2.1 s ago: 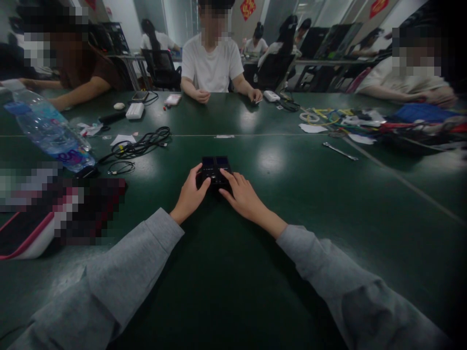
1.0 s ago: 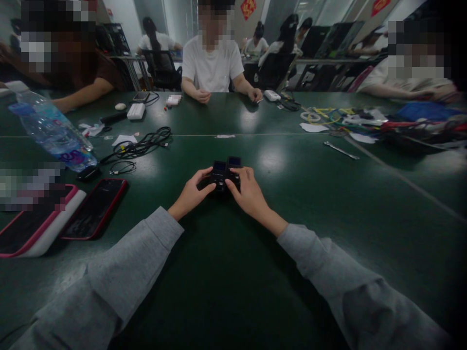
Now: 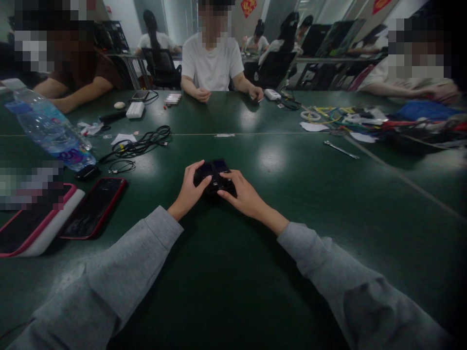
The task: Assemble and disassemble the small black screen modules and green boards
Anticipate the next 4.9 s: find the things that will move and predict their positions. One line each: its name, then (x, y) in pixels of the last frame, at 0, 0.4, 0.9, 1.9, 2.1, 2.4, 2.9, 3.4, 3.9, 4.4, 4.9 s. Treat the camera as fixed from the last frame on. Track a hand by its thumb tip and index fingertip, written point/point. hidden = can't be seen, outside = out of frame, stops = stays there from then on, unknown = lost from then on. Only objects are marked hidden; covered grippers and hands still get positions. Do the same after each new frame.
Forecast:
black module cover with screen window: (209, 182) (214, 201) (240, 229) stops
black module cover with screen window: (224, 176) (220, 182) (220, 180) (221, 180) (218, 178) (216, 182) (215, 174) (233, 168) (236, 157) stops
green circuit board with small screen: hidden hidden hidden hidden hidden hidden (207, 183) (211, 182) (210, 182) (210, 177) (220, 163)
left hand: (208, 176)/(203, 163) (200, 170)/(200, 169) (200, 172)/(198, 167) (227, 199)/(216, 163) (211, 177)/(204, 160) (200, 167)/(201, 161) (194, 166)/(200, 161) (203, 173)/(199, 162) (198, 169)/(197, 161) (193, 167)/(193, 161) (198, 169)/(199, 161)
right hand: (219, 193)/(221, 175) (221, 193)/(218, 182) (224, 187)/(220, 179) (223, 190)/(221, 176) (223, 191)/(219, 176) (218, 197)/(212, 179) (222, 192)/(218, 173) (236, 177)/(235, 164) (219, 192)/(216, 183) (217, 191)/(216, 182) (218, 174)/(221, 169)

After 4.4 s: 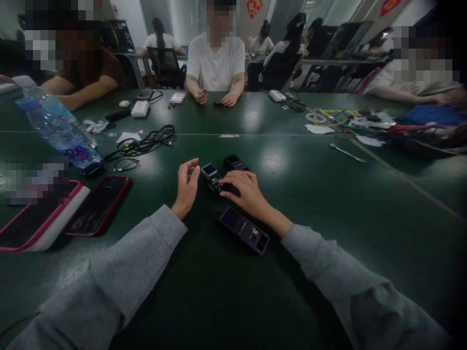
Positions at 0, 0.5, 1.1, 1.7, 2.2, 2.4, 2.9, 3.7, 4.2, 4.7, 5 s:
black module cover with screen window: (244, 231) (244, 231) (238, 224) (184, 176) (190, 171) (190, 169) (191, 166) (206, 152) (211, 157) (202, 158) (206, 162)
green circuit board with small screen: (215, 178) (225, 165) stops
left hand: (198, 168)/(198, 161) (203, 170)/(204, 162) (272, 290)/(279, 253) (203, 199)/(208, 191) (200, 184)/(191, 159) (198, 180)/(191, 157) (200, 177)/(191, 156) (212, 175)/(209, 153) (216, 176)/(211, 155) (208, 173)/(205, 157) (211, 175)/(209, 160)
right hand: (221, 192)/(221, 183) (222, 175)/(225, 170) (235, 171)/(232, 166) (240, 172)/(235, 169) (233, 175)/(230, 169) (230, 177)/(228, 170) (229, 179)/(226, 170) stops

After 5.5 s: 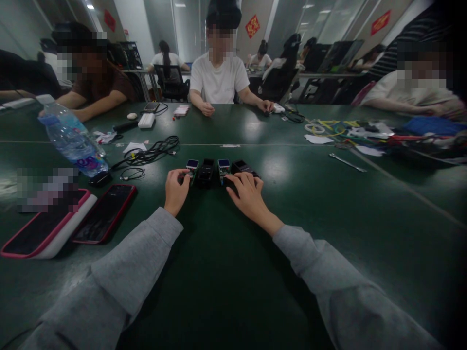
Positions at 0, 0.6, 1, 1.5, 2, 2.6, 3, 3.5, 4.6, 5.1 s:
left hand: (187, 175)/(188, 172) (204, 185)/(211, 178) (206, 186)/(214, 181) (184, 174)/(188, 169) (185, 175)/(190, 171) (186, 175)/(191, 171) (205, 182)/(205, 174) (206, 185)/(206, 173) (204, 185)/(209, 175) (201, 187)/(211, 176)
right hand: (230, 188)/(228, 177) (240, 181)/(241, 169) (241, 181)/(240, 169) (240, 182)/(239, 168) (240, 182)/(240, 168) (241, 182)/(240, 168) (239, 185)/(238, 168) (237, 187)/(237, 167) (230, 189)/(230, 172) (239, 183)/(234, 171)

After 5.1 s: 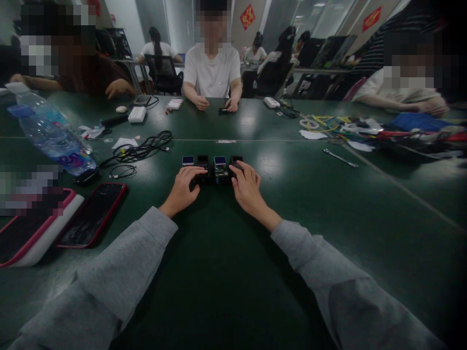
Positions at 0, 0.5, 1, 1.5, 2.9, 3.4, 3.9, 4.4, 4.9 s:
left hand: (196, 185)/(206, 172) (198, 186)/(209, 177) (201, 184)/(211, 181) (198, 185)/(214, 182) (189, 173)/(193, 171) (188, 173)/(192, 172) (187, 173)/(192, 172) (204, 183)/(208, 175) (201, 182)/(209, 175)
right hand: (235, 179)/(230, 167) (229, 182)/(223, 173) (229, 183)/(222, 173) (227, 185)/(222, 173) stops

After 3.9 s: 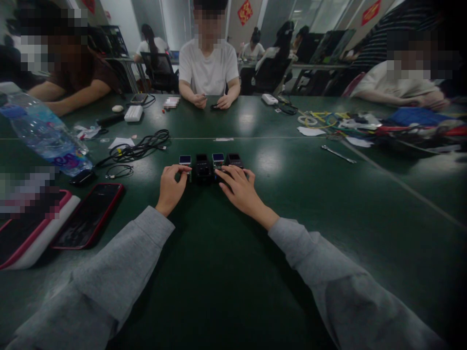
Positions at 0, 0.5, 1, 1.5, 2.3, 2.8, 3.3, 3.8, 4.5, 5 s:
black module cover with screen window: (235, 162) (235, 162) (235, 162) (235, 162) (234, 168) (234, 168) (236, 167) (244, 167) (245, 170) (312, 203)
left hand: (184, 172)/(189, 170) (201, 181)/(205, 173) (198, 181)/(206, 173) (197, 177)/(201, 171) (168, 170)/(174, 167) (168, 176)/(166, 177) stops
right hand: (223, 184)/(217, 171) (223, 184)/(216, 172) (222, 184)/(216, 172) (234, 175)/(232, 163) (232, 178)/(233, 164) (231, 179)/(233, 164) (237, 174)/(238, 162) (242, 170)/(249, 159) (242, 174)/(251, 163) unknown

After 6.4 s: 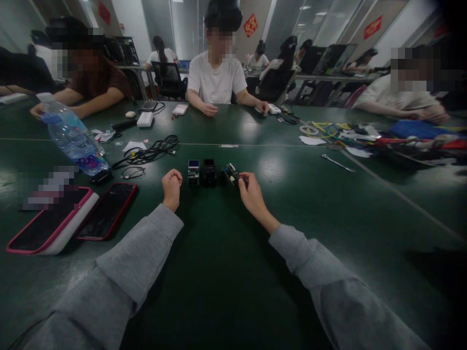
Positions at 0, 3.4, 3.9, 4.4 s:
black module cover with screen window: (436, 274) hidden hidden (362, 220)

